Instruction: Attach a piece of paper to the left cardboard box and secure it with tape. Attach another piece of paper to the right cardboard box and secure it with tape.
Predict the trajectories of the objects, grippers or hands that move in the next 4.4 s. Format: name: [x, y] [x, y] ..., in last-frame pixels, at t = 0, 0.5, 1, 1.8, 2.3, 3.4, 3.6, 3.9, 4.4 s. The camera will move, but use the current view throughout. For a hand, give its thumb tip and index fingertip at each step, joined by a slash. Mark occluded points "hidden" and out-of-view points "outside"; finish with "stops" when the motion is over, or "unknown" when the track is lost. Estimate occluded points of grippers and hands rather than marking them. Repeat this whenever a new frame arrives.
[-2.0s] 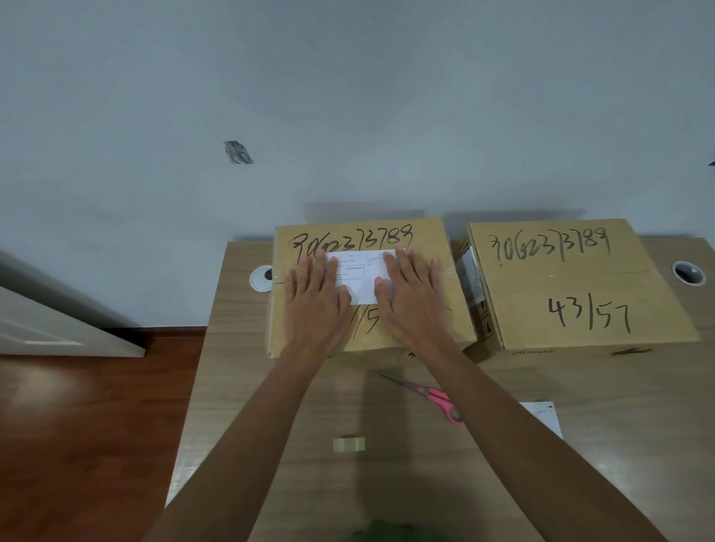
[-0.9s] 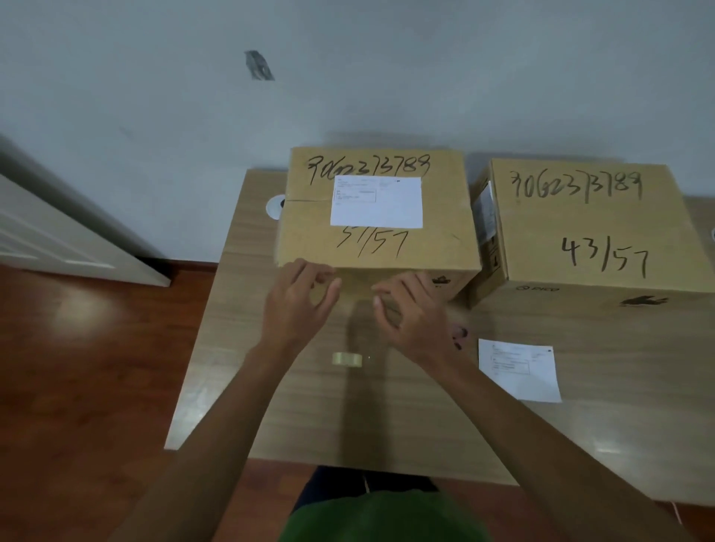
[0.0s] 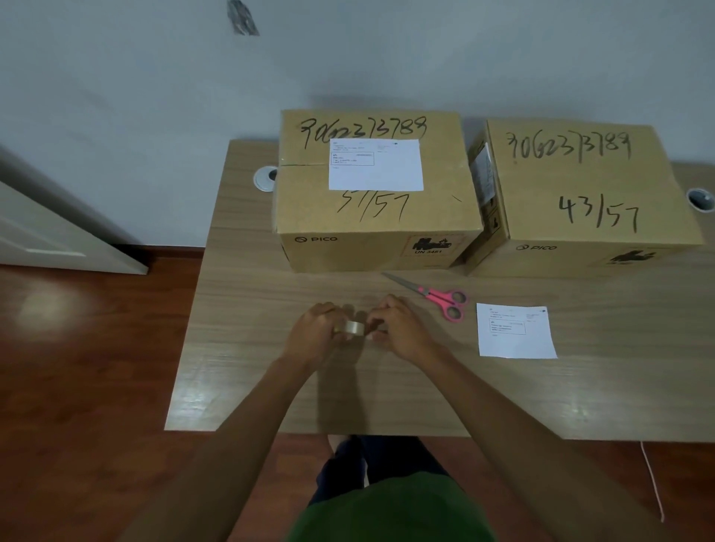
clear tape roll: [353, 327] [354, 330] [358, 320] [412, 344] [445, 353] [455, 353] stops
white printed paper label: [516, 331] [516, 331] [516, 331] [516, 331] [516, 331] [507, 331] [506, 333] [528, 310] [594, 221]
left hand: [349, 339]/[347, 321] [347, 340]/[348, 323] [345, 329]/[349, 313] [402, 352]/[412, 333] [436, 369]/[450, 350] [493, 371]/[467, 320] [504, 357]/[476, 316] [515, 310]/[492, 289] [566, 225]/[564, 210]
right hand: [367, 338]/[366, 327] [367, 334]/[363, 324] [375, 328]/[372, 324] [440, 356]/[439, 356] [480, 363]/[479, 362] [523, 328]/[561, 323] [540, 327]/[541, 328] [557, 299]/[559, 301] [646, 210]/[645, 212]

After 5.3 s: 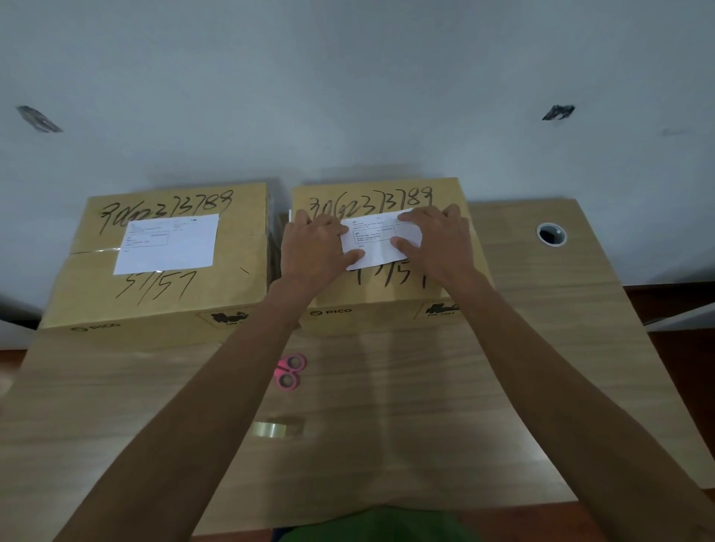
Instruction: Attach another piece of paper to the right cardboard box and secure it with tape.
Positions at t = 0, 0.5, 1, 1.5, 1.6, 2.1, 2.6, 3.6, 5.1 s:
clear tape roll: [269, 429] [269, 429] [269, 429] [269, 429] [269, 429] [269, 429] [269, 429] [255, 423] [224, 422]
pink-handled scissors: [283, 368] [283, 368] [283, 368] [283, 368] [283, 368] [283, 368] [309, 373] [314, 383] [314, 383]
left hand: [361, 251]/[341, 225] [357, 241]/[343, 216] [358, 235]/[347, 216] [304, 253]/[300, 254] [288, 273]/[281, 277] [273, 413]/[264, 399] [268, 440]/[276, 416] [250, 431]/[256, 413] [233, 427]/[238, 414]
right hand: [395, 236]/[403, 216] [398, 231]/[407, 218] [400, 227]/[409, 215] [342, 273]/[347, 277] [312, 320]/[321, 324] [284, 372]/[287, 352] [312, 400]/[323, 383] [304, 437]/[331, 377] [301, 440]/[330, 383]

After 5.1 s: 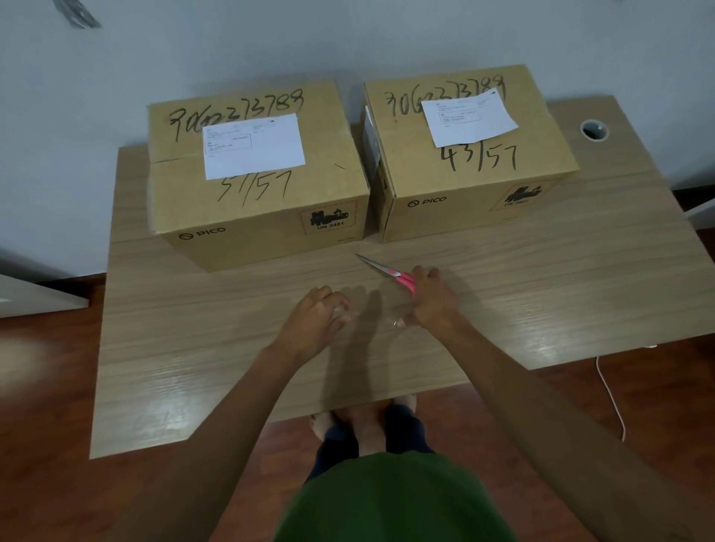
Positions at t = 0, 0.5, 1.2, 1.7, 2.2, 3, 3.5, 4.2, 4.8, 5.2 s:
clear tape roll: [338, 313] [351, 305] [365, 209] [426, 141] [428, 86] [409, 89] [414, 91] [412, 95] [419, 90] [419, 90]
left hand: [347, 316]/[348, 306] [356, 312]/[358, 300] [368, 216]/[367, 201] [431, 147]/[428, 125] [436, 97]/[432, 80] [412, 92]/[415, 82] [417, 93]/[417, 84] [421, 93]/[419, 84] [420, 95]/[413, 84] [423, 96]/[420, 82]
right hand: [401, 326]/[416, 278] [382, 330]/[381, 320] [452, 228]/[443, 224] [515, 160]/[515, 156] [521, 83]/[528, 75] [492, 91]/[502, 87] [490, 94]/[502, 87] [482, 96]/[504, 85] [504, 87]/[489, 81] [462, 114]/[438, 98]

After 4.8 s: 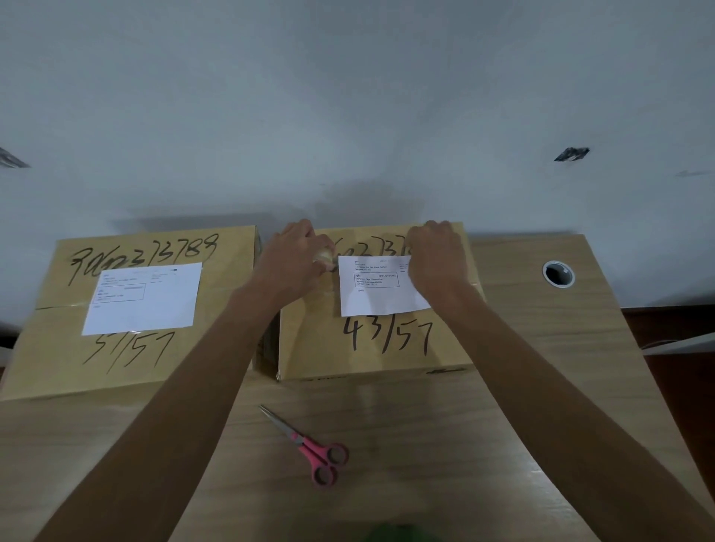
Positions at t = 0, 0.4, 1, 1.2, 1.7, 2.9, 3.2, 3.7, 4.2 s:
pink-handled scissors: [307, 446] [307, 446] [307, 446] [307, 446] [307, 446] [305, 443] [323, 458] [358, 340] [326, 316]
left hand: [326, 261]/[323, 247] [330, 262]/[331, 245] [319, 267]/[316, 250] [313, 265]/[314, 250] [308, 263]/[319, 249] [303, 263]/[316, 251] stops
right hand: [427, 254]/[414, 243] [377, 279]/[352, 259] [370, 283]/[351, 258] [369, 296]/[355, 263] [372, 296]/[360, 265] [318, 463]/[323, 437] [344, 493]/[340, 468] [345, 375]/[333, 376] [310, 322]/[309, 350]

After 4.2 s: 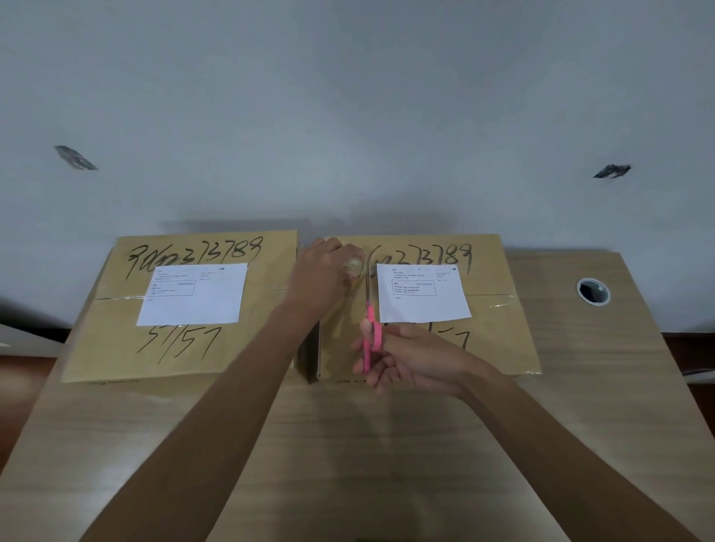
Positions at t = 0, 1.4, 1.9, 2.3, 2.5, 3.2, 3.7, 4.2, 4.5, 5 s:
pink-handled scissors: [370, 318] [392, 388] [390, 432] [381, 429] stops
right hand: [358, 323]/[350, 352] [395, 436]/[398, 429] [419, 453]/[409, 442] [393, 432]/[401, 428] [376, 409]/[381, 419] [397, 300]/[391, 277] [387, 306]/[382, 270] [391, 307]/[383, 267] [388, 306]/[383, 269] [394, 311]/[388, 276]

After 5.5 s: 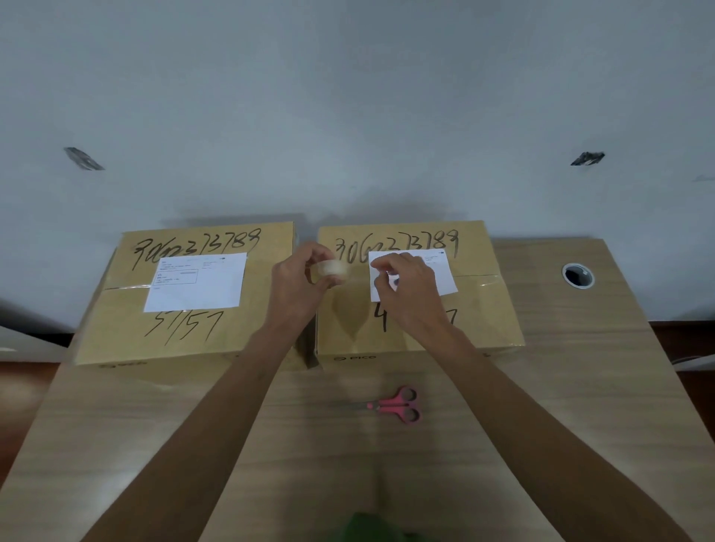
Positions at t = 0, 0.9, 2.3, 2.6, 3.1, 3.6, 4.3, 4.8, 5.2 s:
clear tape roll: [332, 270] [347, 292] [378, 286] [368, 289] [358, 290] [365, 295] [370, 294] [364, 298] [366, 291]
left hand: [343, 277]/[333, 259] [355, 301]/[346, 282] [377, 293]/[388, 261] [369, 299]/[367, 277] [357, 301]/[366, 275] [368, 307]/[378, 283] [386, 309]/[374, 288] [378, 306]/[381, 284] [381, 299]/[375, 280]
right hand: [384, 273]/[375, 264] [368, 293]/[368, 298] [440, 283]/[440, 290] [444, 284]/[447, 291] [444, 286]/[449, 292] [447, 290]/[455, 293] [450, 295]/[451, 295] [453, 286]/[451, 288] [453, 288]/[457, 295]

